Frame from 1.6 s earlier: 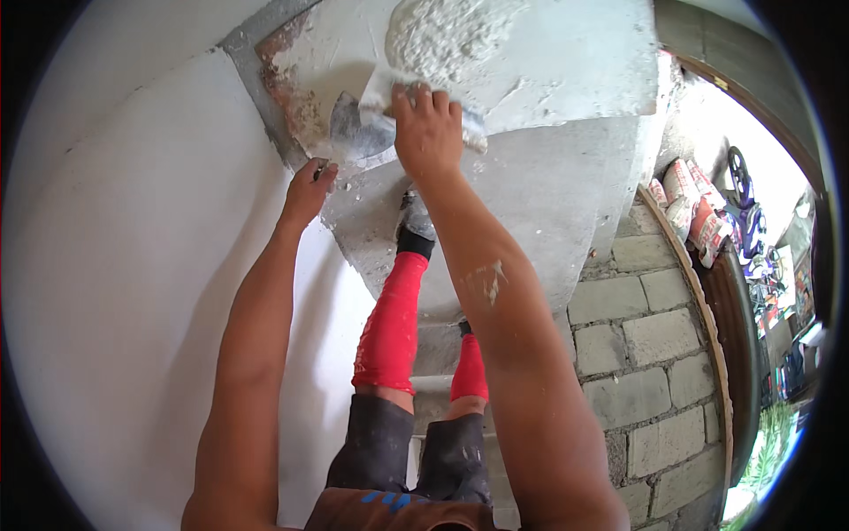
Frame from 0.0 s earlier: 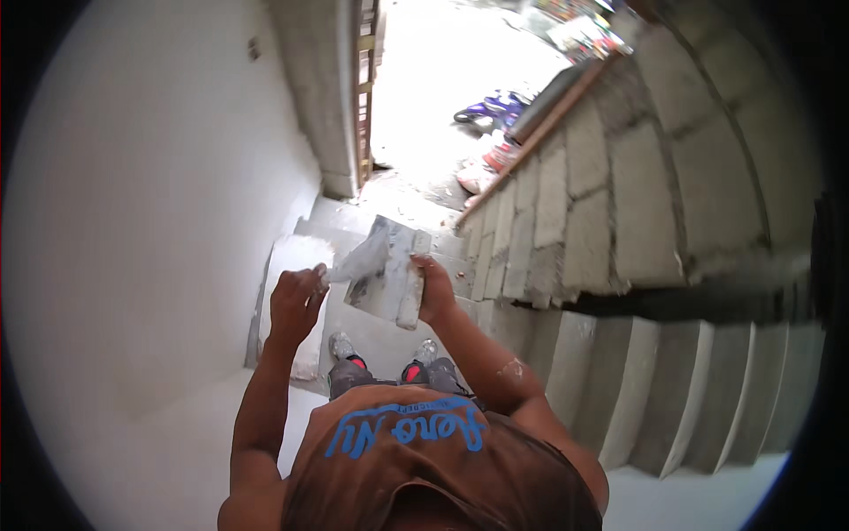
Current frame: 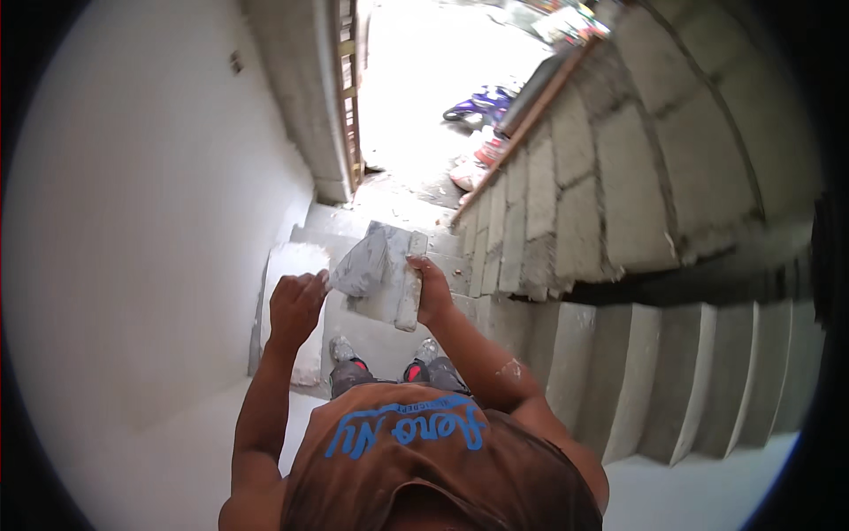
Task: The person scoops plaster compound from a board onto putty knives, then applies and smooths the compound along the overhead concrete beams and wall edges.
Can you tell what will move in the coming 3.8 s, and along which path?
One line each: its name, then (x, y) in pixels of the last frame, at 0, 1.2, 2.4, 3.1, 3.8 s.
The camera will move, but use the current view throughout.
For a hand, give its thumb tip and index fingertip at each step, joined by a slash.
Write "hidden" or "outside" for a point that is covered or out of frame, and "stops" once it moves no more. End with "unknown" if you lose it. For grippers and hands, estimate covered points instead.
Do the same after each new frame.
triangular putty knife with dark handle: (356, 269) (563, 284) hidden hidden (661, 234)
wide rectangular plaster scraper: (391, 276) (608, 317) hidden hidden (752, 291)
left hand: (325, 291)/(325, 273) (526, 291)/(523, 292) (497, 266)/(504, 248) (487, 255)/(490, 241) (626, 258)/(617, 263)
right hand: (410, 264)/(398, 256) (599, 339)/(610, 321) unknown

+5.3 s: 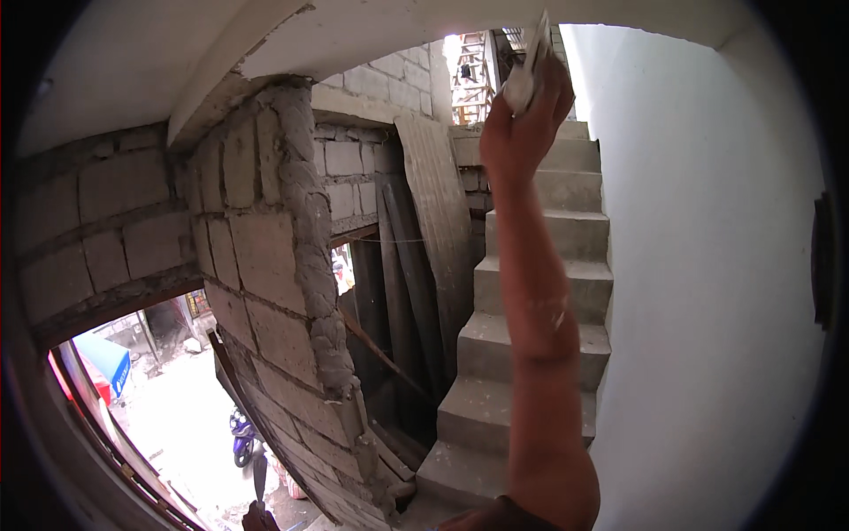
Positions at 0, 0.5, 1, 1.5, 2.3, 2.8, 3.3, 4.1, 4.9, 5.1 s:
triangular putty knife with dark handle: (260, 483) (268, 497) (254, 503) (269, 502) (277, 500) (225, 489) (210, 466) (247, 480) outside outside
wide rectangular plaster scraper: (528, 66) (473, 4) (383, 52) outside outside (225, 226) (232, 452) (282, 473) (221, 104) (229, 80)
left hand: (266, 515)/(257, 504) (276, 525)/(269, 519) outside/(262, 528) outside/(269, 524) (287, 529)/(278, 521) (243, 524)/(252, 526) (219, 499)/(232, 502) (229, 502)/(219, 485) outside outside
right hand: (509, 88)/(547, 56) (469, 10)/outside (378, 88)/(388, 41) (393, 20)/outside (435, 16)/outside (245, 261)/(240, 217) (244, 457)/(223, 448) (288, 448)/(270, 450) (259, 84)/(251, 83) (227, 100)/(259, 83)

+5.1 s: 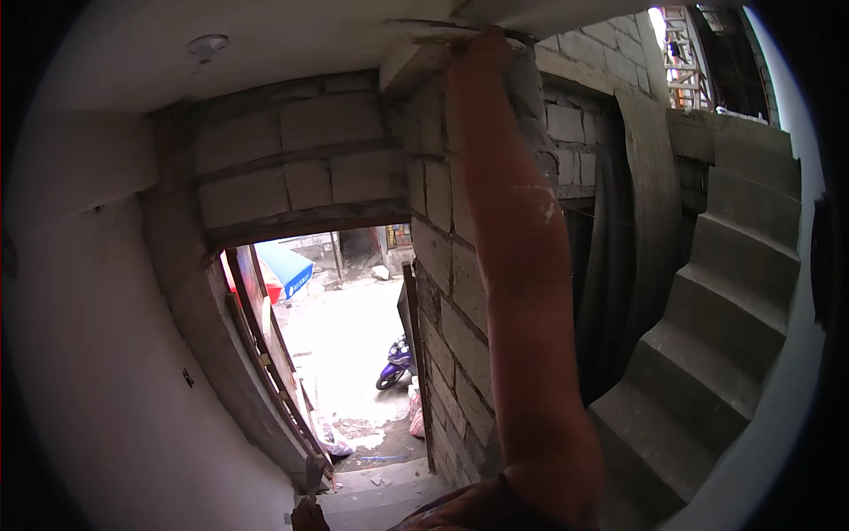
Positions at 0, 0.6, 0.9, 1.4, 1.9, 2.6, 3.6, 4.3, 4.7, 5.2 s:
triangular putty knife with dark handle: (314, 479) (324, 452) (367, 269) (475, 63) (466, 162) (441, 338) (435, 80) (417, 344) (394, 364) (392, 310)
wide rectangular plaster scraper: (444, 32) outside (597, 225) (598, 402) (571, 408) (464, 358) (515, 395) (469, 363) (512, 371) (462, 405)
left hand: (314, 507)/(305, 500) (318, 480)/(315, 474) (356, 310)/(360, 322) (462, 35)/(463, 45) outside (387, 345)/(403, 327) (392, 98)/(387, 107) (372, 346)/(384, 331) (360, 372)/(362, 379) (392, 359)/(390, 346)
right hand: (445, 50)/(477, 36) outside (656, 217)/(637, 196) (618, 403)/(618, 389) (586, 405)/(585, 392) (498, 333)/(474, 327) (545, 388)/(537, 384) (504, 337)/(478, 329) (542, 350)/(525, 345) (495, 387)/(468, 379)

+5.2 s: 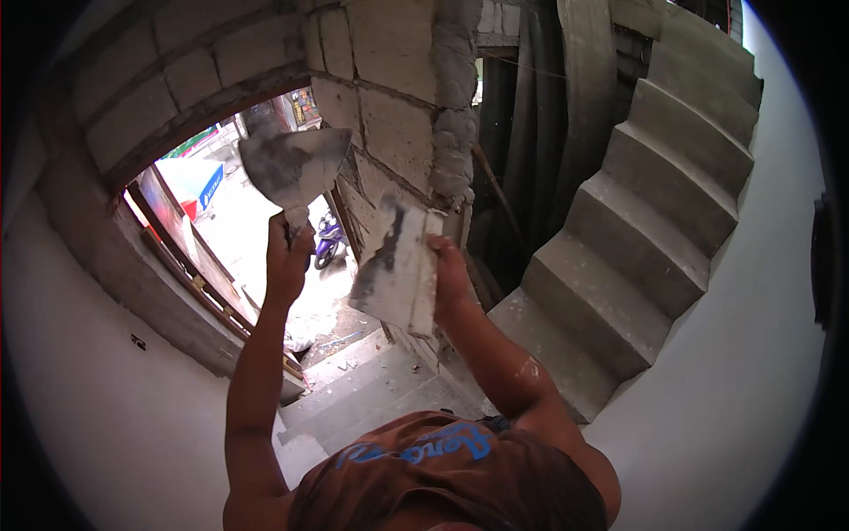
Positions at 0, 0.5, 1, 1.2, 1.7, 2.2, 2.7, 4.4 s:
triangular putty knife with dark handle: (295, 174) (345, 278) outside outside outside outside (240, 155) (257, 399)
wide rectangular plaster scraper: (398, 265) (404, 244) (469, 285) (484, 295) (475, 300) (439, 245) (304, 174) outside
left hand: (306, 230)/(301, 216) (330, 284)/(329, 271) (186, 8)/(168, 6) unknown
right hand: (431, 238)/(398, 234) (438, 215)/(405, 214) (499, 272)/(493, 260) (505, 288)/(502, 283) (496, 290)/(491, 284) (474, 229)/(452, 217) (352, 125)/(323, 120) outside

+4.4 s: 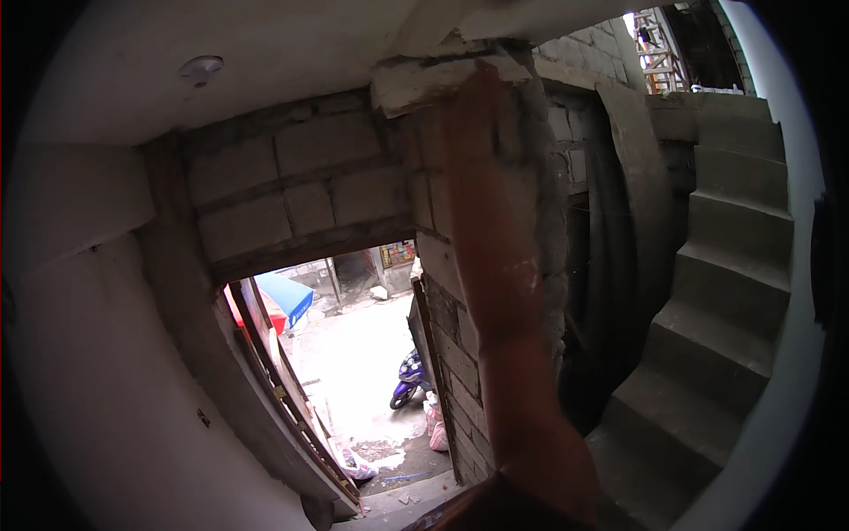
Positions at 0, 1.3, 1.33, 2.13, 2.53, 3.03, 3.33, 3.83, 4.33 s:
triangular putty knife with dark handle: (318, 512) (390, 305) (392, 304) (406, 302) (328, 411) (351, 493) (361, 490) (391, 498) outside
wide rectangular plaster scraper: (438, 74) (484, 331) (483, 340) (494, 295) (510, 57) (495, 26) (566, 16) (530, 250) outside
left hand: outside (373, 355)/(381, 369) (377, 348)/(384, 360) (376, 341)/(376, 318) (324, 450)/(311, 438) (358, 520)/(342, 517) (368, 519)/(353, 518) (407, 511)/(414, 518) outside
right hand: (456, 61)/(457, 56) (510, 347)/(502, 317) (491, 368)/(478, 344) (525, 264)/(502, 261) (559, 63)/(544, 61) (529, 24)/(530, 26) (593, 4)/outside (516, 254)/(528, 221) outside

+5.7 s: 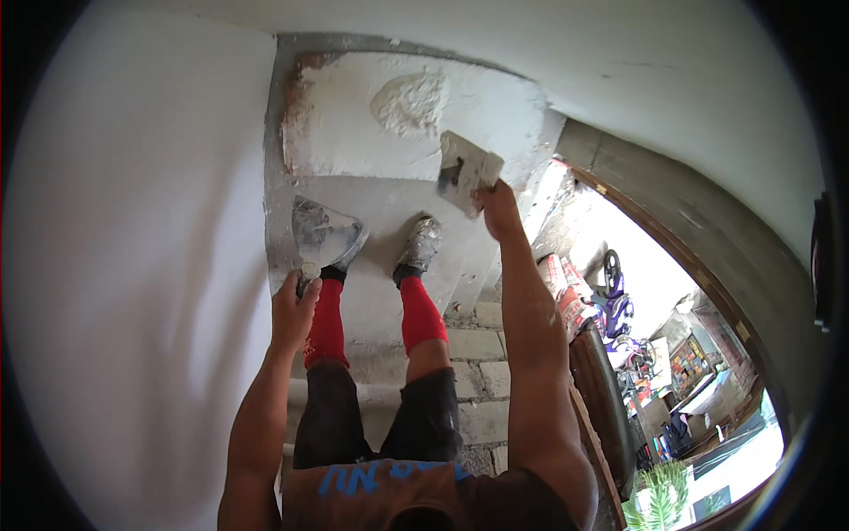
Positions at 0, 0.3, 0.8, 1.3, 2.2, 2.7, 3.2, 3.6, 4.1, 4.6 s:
triangular putty knife with dark handle: (320, 239) (353, 241) outside outside outside (542, 471) (524, 468) (508, 513) outside outside
wide rectangular plaster scraper: (468, 173) (565, 289) (620, 521) outside outside hidden hidden hidden outside outside
left hand: (318, 279)/(313, 285) (324, 303)/(318, 305) outside outside outside (504, 473)/(523, 462) (495, 469)/(511, 456) (488, 516)/(506, 506) outside outside
right hand: (476, 194)/(474, 182) (555, 320)/(564, 292) (607, 520)/(638, 521) outside outside unknown

